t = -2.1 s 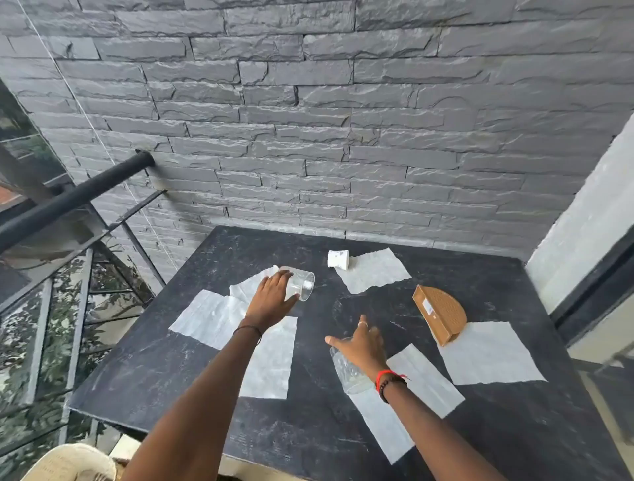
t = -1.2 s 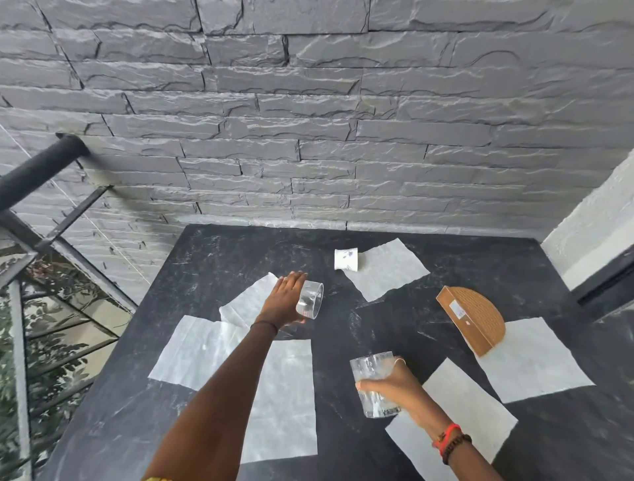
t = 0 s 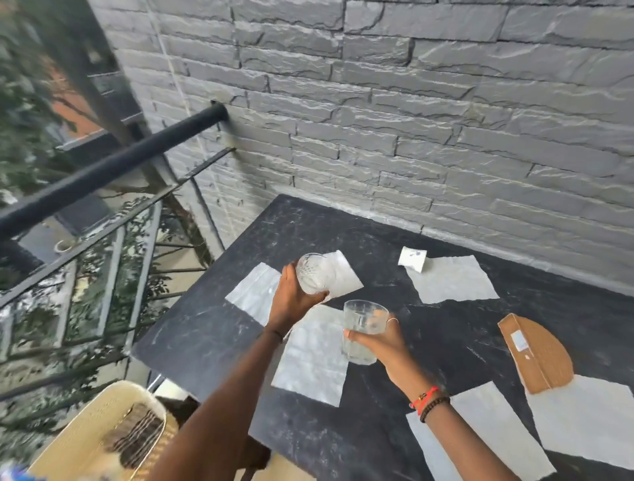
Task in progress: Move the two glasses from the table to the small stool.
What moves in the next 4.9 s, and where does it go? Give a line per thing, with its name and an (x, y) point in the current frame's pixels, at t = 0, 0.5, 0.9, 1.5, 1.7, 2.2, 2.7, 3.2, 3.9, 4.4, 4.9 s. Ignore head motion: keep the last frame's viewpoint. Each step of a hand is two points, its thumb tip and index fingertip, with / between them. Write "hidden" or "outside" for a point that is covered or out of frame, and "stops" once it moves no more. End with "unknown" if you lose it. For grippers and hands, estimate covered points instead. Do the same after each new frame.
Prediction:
small clear glass: (313, 275) (193, 371) outside outside outside outside outside outside outside outside outside
large clear glass: (364, 331) (256, 377) (162, 468) outside outside outside outside outside outside stops
left hand: (327, 294)/(301, 264) (218, 387)/(169, 364) outside outside outside outside outside outside outside outside outside
right hand: (343, 334)/(369, 315) (239, 391)/(265, 333) outside/(159, 446) outside outside outside outside outside outside outside outside

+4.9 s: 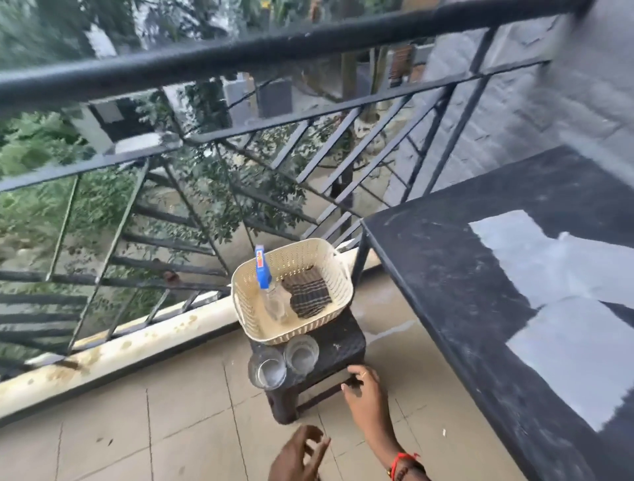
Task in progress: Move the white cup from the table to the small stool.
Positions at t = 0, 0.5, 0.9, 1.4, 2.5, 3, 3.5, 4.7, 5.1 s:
white cup: hidden outside outside outside outside outside (491, 334) (333, 340) (331, 337)
left hand: (329, 439)/(322, 442) (463, 364)/(460, 370) outside outside outside outside (478, 357)/(460, 310) (318, 364)/(318, 353) (320, 356)/(320, 350)
right hand: (344, 390)/(347, 371) (535, 410)/(531, 395) outside outside outside outside (492, 315)/(480, 313) (343, 344)/(345, 347) (337, 334)/(343, 338)

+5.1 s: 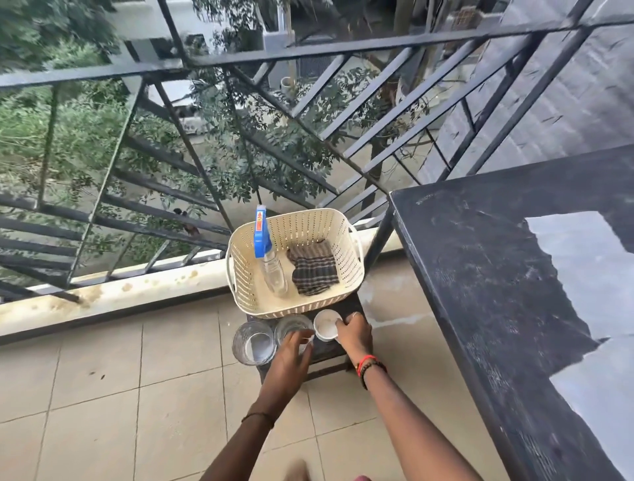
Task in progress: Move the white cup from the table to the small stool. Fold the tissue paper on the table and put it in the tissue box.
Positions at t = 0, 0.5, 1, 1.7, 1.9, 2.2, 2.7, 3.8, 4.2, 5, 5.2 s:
left hand: (312, 342)/(313, 335) (370, 316)/(375, 314) outside outside outside outside outside outside outside outside outside
right hand: (336, 320)/(342, 326) (389, 353)/(381, 350) outside outside outside outside outside outside unknown

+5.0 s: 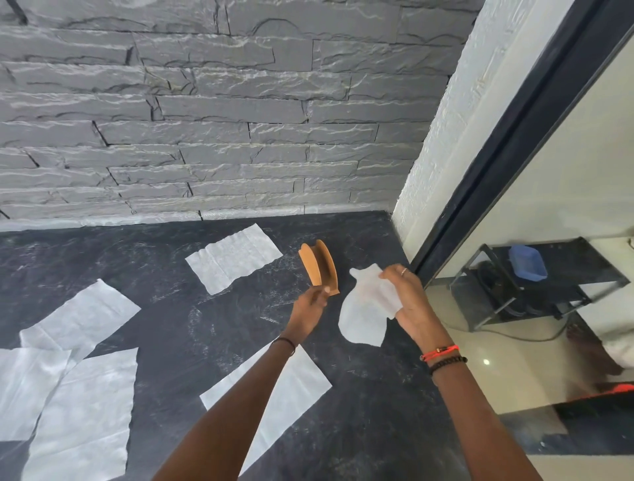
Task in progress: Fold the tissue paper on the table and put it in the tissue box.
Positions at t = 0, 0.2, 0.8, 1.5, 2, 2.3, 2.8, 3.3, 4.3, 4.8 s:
white tissue sheet: (368, 304) (332, 324) (265, 395) (259, 407) (262, 409) (261, 404) (247, 402) (247, 402) (247, 402) hidden
white tissue sheet: (272, 399) (272, 399) (272, 399) (271, 400) (270, 401) (267, 399) (259, 390) (259, 390) hidden hidden
white tissue sheet: (84, 417) (84, 417) (84, 417) (84, 417) (84, 417) (84, 417) (84, 417) (106, 413) (206, 376) (280, 378)
left hand: (326, 290)/(330, 293) (294, 296)/(325, 309) (239, 394)/(244, 380) (224, 419)/(209, 399) (234, 422)/(214, 407) (240, 417)/(232, 394) (154, 400)/(159, 392) (51, 440)/(29, 446) (165, 392)/(182, 374) (225, 379)/(222, 362)
right hand: (378, 274)/(384, 279) (349, 286)/(336, 287) (316, 358)/(316, 354) (314, 364)/(306, 354) (303, 366)/(293, 355) (289, 379)/(287, 361) (243, 368)/(245, 369) (141, 356)/(140, 344) (213, 349)/(210, 341) (306, 359)/(310, 347)

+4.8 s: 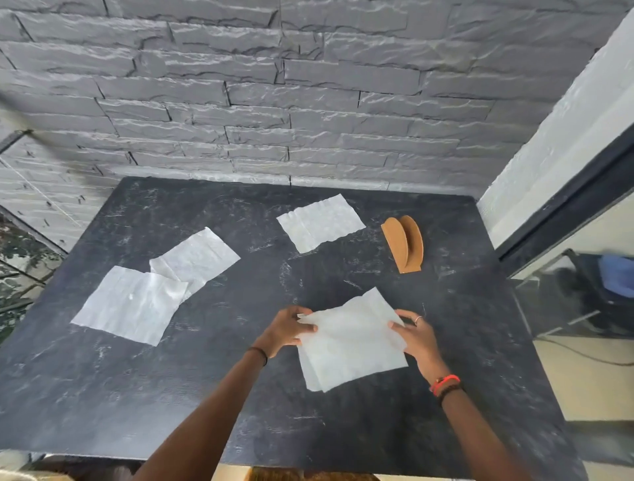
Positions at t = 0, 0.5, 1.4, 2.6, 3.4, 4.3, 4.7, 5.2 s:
white tissue sheet: (353, 339) (343, 339) (342, 357) (342, 357) (342, 357) hidden hidden hidden
white tissue sheet: (320, 222) (320, 222) (320, 222) (321, 226) (348, 319) (348, 343) (346, 341) (346, 330)
left hand: (318, 328)/(312, 313) (314, 316)/(310, 298) (289, 253)/(288, 258) (295, 235)/(292, 233) (303, 315)/(306, 294) (293, 342)/(301, 326) (303, 347)/(300, 323) (202, 309)/(207, 305)
right hand: (390, 325)/(393, 315) (390, 332)/(393, 323) (377, 251)/(370, 257) (356, 226)/(356, 219) (388, 324)/(388, 298) (394, 342)/(392, 327) (363, 347)/(370, 318) (279, 300)/(279, 303)

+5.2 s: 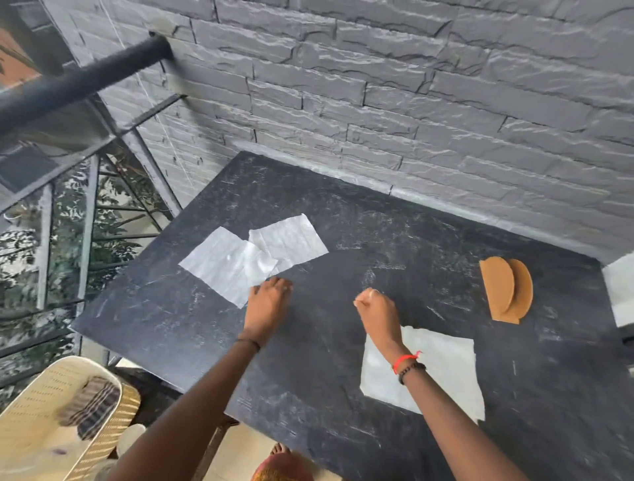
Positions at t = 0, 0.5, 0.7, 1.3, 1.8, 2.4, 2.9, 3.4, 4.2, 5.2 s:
white tissue sheet: (228, 265) (228, 265) (228, 266) (224, 269) (220, 272) (343, 311) (417, 367) (415, 369) (415, 368) (407, 363)
left hand: (287, 288)/(291, 286) (207, 244)/(210, 233) (211, 242)/(205, 233) (219, 244)/(218, 237) (225, 245)/(233, 244) (315, 285)/(318, 285) (377, 336)/(372, 336) (376, 335)/(361, 331) (367, 319)/(358, 328) (249, 259)/(239, 259)
right hand: (360, 304)/(359, 307) (274, 258)/(276, 257) (270, 257)/(274, 254) (260, 254)/(257, 239) (241, 269)/(238, 268) (384, 310)/(385, 302) (459, 355)/(462, 351) (459, 353)/(470, 355) (459, 334)/(452, 333) (316, 248)/(318, 248)

